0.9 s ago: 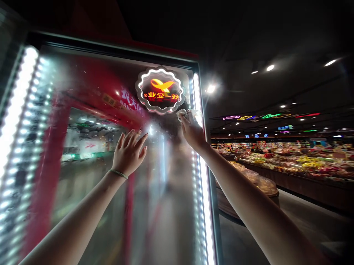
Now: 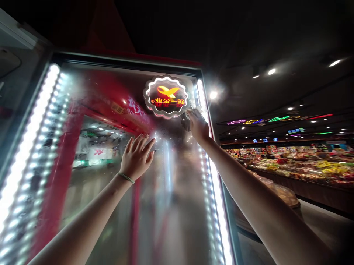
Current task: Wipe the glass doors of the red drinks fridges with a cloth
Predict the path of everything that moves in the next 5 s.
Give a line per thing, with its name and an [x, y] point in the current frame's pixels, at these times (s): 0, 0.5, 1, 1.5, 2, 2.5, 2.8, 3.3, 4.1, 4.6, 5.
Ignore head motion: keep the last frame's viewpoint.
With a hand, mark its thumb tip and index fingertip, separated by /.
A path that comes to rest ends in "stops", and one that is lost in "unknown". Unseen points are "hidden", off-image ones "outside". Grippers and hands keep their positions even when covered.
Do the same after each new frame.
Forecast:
white cleaning cloth: [190, 115] [186, 113] [179, 114] [171, 113] [167, 112] [158, 114] [154, 115] [153, 110] [139, 115] [138, 109] [133, 108]
left hand: [150, 151]/[155, 140] [151, 151]/[154, 140] [151, 151]/[155, 140] [151, 152]/[155, 141] [150, 153]/[154, 141] [137, 159]/[140, 146] [135, 164]/[134, 149] [132, 167]/[133, 151] [131, 168]/[133, 151] [130, 168]/[131, 151] [113, 168]/[111, 151]
right hand: [191, 119]/[183, 110] [186, 119]/[177, 112] [182, 119]/[172, 114] [175, 119]/[165, 114] [169, 119]/[158, 113] [163, 120]/[152, 115] [160, 121]/[149, 115] [154, 118]/[145, 113] [145, 118]/[134, 115] [140, 116]/[130, 112] [137, 115]/[126, 111]

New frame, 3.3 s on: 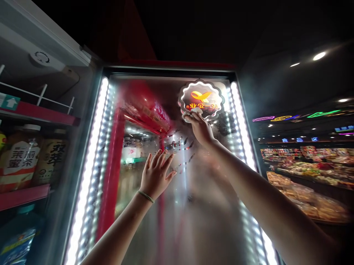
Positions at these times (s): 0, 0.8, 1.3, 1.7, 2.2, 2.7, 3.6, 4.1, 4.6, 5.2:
white cleaning cloth: [190, 115] [176, 119] [175, 114] [170, 113] [165, 114] [156, 117] [143, 116] [140, 109] [130, 119] [132, 110]
left hand: [173, 170]/[173, 154] [172, 170]/[173, 155] [171, 171]/[172, 155] [157, 169]/[155, 154] [152, 170]/[149, 155] [151, 172]/[149, 156] [146, 178]/[148, 160] [144, 181]/[144, 160] [130, 182]/[130, 160] [130, 183]/[127, 160]
right hand: [191, 122]/[180, 117] [182, 123]/[171, 119] [177, 121]/[167, 117] [174, 120]/[164, 116] [166, 121]/[157, 118] [158, 121]/[149, 119] [145, 120]/[135, 118] [141, 117]/[132, 115] [132, 122]/[124, 120] [131, 116]/[125, 115]

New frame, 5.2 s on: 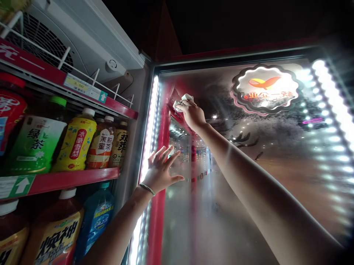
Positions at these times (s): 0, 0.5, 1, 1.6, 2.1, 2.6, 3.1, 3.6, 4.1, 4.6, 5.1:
white cleaning cloth: [183, 103] [169, 110] [165, 107] [164, 114] [164, 120] [173, 118] [185, 114] [199, 113] [206, 114] [216, 114] [227, 116]
left hand: [182, 177]/[178, 153] [174, 170]/[174, 156] [164, 167]/[170, 161] [163, 167]/[169, 162] [163, 168]/[171, 161] [167, 170]/[175, 159] [169, 171]/[176, 159] [170, 170]/[176, 158] [182, 164]/[186, 152] [208, 157]/[210, 144] [209, 156]/[211, 143]
right hand: [182, 109]/[174, 109] [171, 114]/[163, 112] [165, 114]/[155, 111] [164, 120]/[153, 118] [167, 124]/[156, 123] [176, 123]/[165, 122] [187, 122]/[177, 120] [202, 121]/[190, 119] [208, 122]/[196, 120] [219, 120]/[206, 118] [233, 120]/[220, 118]

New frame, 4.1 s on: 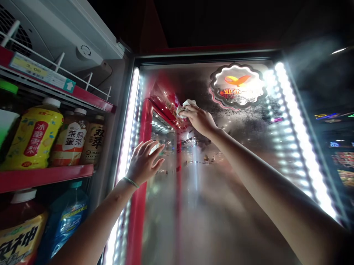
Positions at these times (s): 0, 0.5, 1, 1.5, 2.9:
white cleaning cloth: [185, 108] [194, 109] [205, 111] [205, 112] [236, 113]
left hand: [161, 158]/[165, 146] [186, 149]/[188, 137] [187, 149]/[189, 136] [187, 149]/[189, 137] [217, 148]/[224, 138]
right hand: [187, 116]/[176, 114] [197, 114]/[186, 113] [210, 114]/[198, 112] [211, 116]/[200, 114] [239, 118]/[223, 115]

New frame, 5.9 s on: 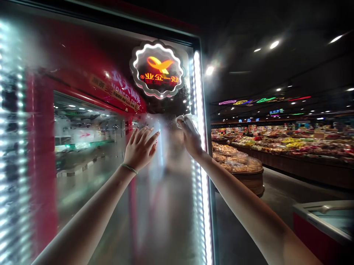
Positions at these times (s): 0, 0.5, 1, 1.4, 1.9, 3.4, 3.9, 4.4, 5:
white cleaning cloth: [186, 121] [185, 118] [183, 112] [167, 116] [161, 110] [135, 109] [126, 114] [121, 113] [115, 104]
left hand: [153, 144]/[159, 133] [151, 145]/[157, 135] [142, 146]/[148, 134] [138, 148]/[144, 135] [134, 149]/[138, 137] [116, 152]/[117, 139] [112, 154]/[113, 140] [112, 154]/[109, 140] [111, 154]/[108, 140]
right hand: [187, 127]/[179, 117] [188, 126]/[178, 115] [182, 122]/[171, 112] [173, 122]/[160, 116] [165, 118]/[152, 112] [140, 117]/[127, 113] [134, 119]/[119, 110] [127, 118]/[114, 111] [116, 116]/[101, 107]

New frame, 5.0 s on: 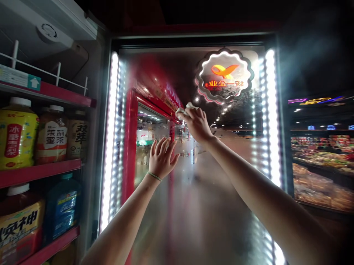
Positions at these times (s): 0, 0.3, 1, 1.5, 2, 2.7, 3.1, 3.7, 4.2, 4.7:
white cleaning cloth: [184, 111] [185, 108] [166, 117] [161, 115] [161, 110] [147, 112] [131, 118] [122, 118] [126, 120] [132, 123]
left hand: [177, 153]/[176, 141] [175, 156]/[175, 143] [159, 159]/[159, 146] [144, 161]/[144, 148] [144, 161]/[143, 149] [144, 161]/[143, 149] [142, 161]/[142, 151] [134, 156]/[133, 148] stops
right hand: [184, 121]/[173, 113] [181, 119]/[170, 113] [170, 121]/[159, 115] [164, 122]/[154, 117] [161, 120]/[152, 118] [149, 120]/[137, 113] [139, 122]/[126, 118] [127, 121]/[115, 120] [129, 127]/[114, 126] [138, 126]/[126, 125]

